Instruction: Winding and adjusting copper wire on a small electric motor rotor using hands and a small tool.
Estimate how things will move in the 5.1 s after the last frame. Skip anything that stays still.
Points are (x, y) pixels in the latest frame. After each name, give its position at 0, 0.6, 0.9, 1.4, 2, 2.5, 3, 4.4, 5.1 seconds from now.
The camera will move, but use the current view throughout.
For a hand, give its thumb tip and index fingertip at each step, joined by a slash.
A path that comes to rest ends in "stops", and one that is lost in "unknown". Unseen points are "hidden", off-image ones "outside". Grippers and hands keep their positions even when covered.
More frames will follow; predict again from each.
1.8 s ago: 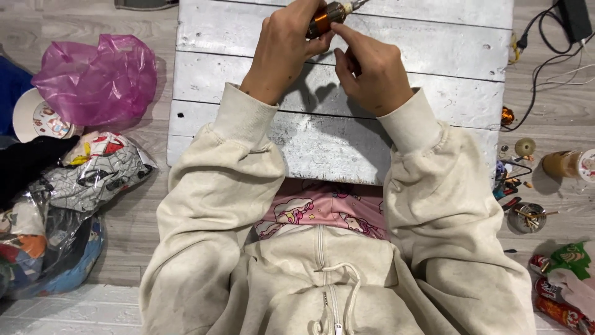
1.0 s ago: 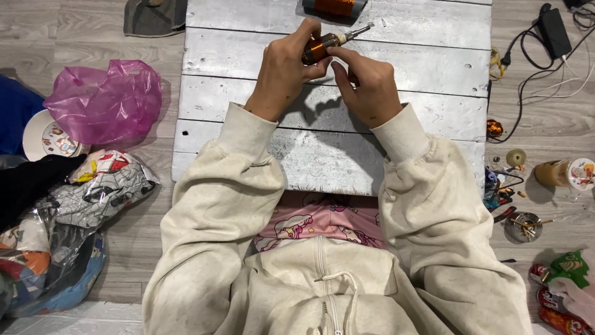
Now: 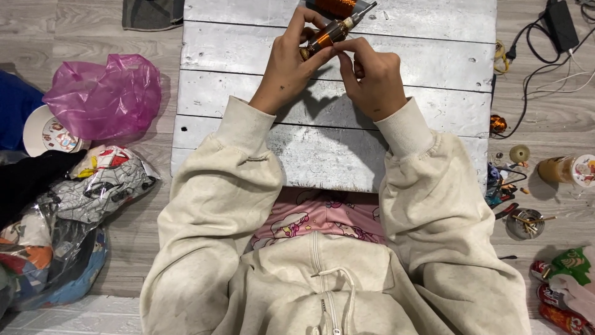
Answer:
small motor rotor with copper winding: (329, 35) (332, 34) (333, 36) (336, 36) (332, 42) (329, 46) (319, 78) (310, 46) (313, 63)
left hand: (338, 47)/(322, 29) (329, 54)/(328, 28) (327, 46)/(330, 29) (327, 36)/(331, 33) (334, 40)/(325, 47) (327, 51)/(315, 54) (329, 89)/(316, 73) (315, 58)/(307, 47) (322, 77)/(306, 52)
right hand: (343, 53)/(337, 50) (346, 52)/(347, 52) (350, 53)/(348, 52) (350, 53)/(346, 54) (344, 57)/(345, 62) (342, 54)/(349, 57) (331, 66)/(330, 68) (330, 67)/(319, 62) (338, 58)/(346, 35)

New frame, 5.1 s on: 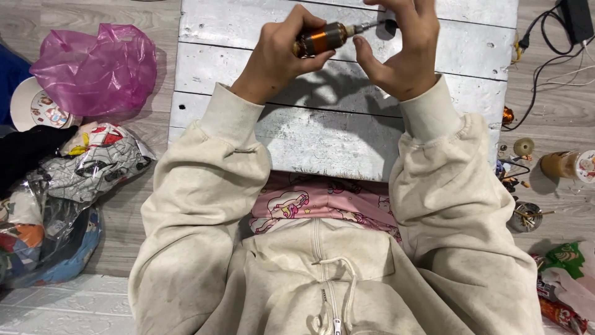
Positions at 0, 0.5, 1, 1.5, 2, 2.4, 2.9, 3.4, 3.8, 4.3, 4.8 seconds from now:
small motor rotor with copper winding: (324, 39) (335, 56) (336, 59) (336, 58) (335, 59) (335, 57) (339, 52) (347, 46) (346, 43) (344, 46) (337, 57)
left hand: (333, 56)/(319, 26) (336, 72)/(329, 45) (340, 75)/(329, 49) (340, 73)/(339, 51) (341, 72)/(335, 54) (340, 75)/(334, 54) (345, 67)/(328, 45) (335, 61)/(345, 36) (339, 54)/(339, 31) (341, 58)/(341, 36) (342, 66)/(342, 59)
right hand: (355, 33)/(366, 6) (341, 67)/(341, 42) (336, 68)/(336, 45) (339, 64)/(339, 47) (339, 65)/(340, 46) (337, 66)/(338, 46) (339, 61)/(340, 40) (346, 52)/(348, 35) (345, 51)/(346, 32) (338, 55)/(347, 33) (337, 64)/(339, 47)

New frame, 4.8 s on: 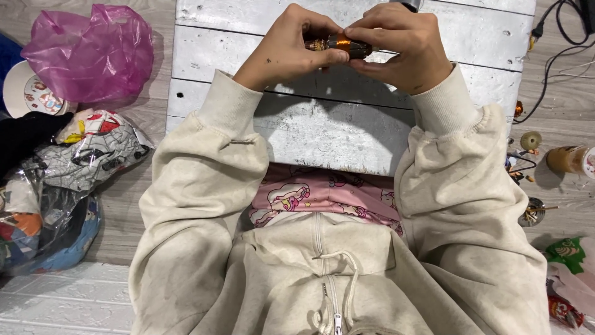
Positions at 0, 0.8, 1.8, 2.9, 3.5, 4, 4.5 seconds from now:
small motor rotor with copper winding: (344, 46) (342, 24) (342, 38) (310, 23) (312, 29) (333, 27) (340, 62)
left hand: (349, 55)/(349, 47) (353, 37)/(348, 14) (340, 47)/(347, 45) (340, 21)/(326, 22) (325, 19)/(315, 31) (327, 29)/(320, 38) (347, 73)/(344, 67)
right hand: (344, 53)/(347, 35) (340, 41)/outside (358, 26)/(366, 31) (344, 37)/(347, 36) (346, 35)/(344, 42) (350, 32)/(349, 32) (356, 45)/(355, 52)

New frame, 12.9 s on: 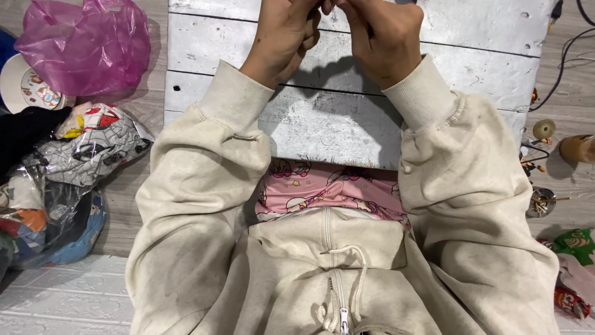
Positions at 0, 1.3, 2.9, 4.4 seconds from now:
small motor rotor with copper winding: hidden (349, 54) hidden (323, 23)
left hand: outside/(319, 4) (351, 64)/(347, 51) (330, 3)/(330, 32) (322, 0)/(332, 32)
right hand: (345, 1)/(342, 9) (363, 34)/(361, 33) (357, 19)/(348, 17) (371, 20)/(358, 21)

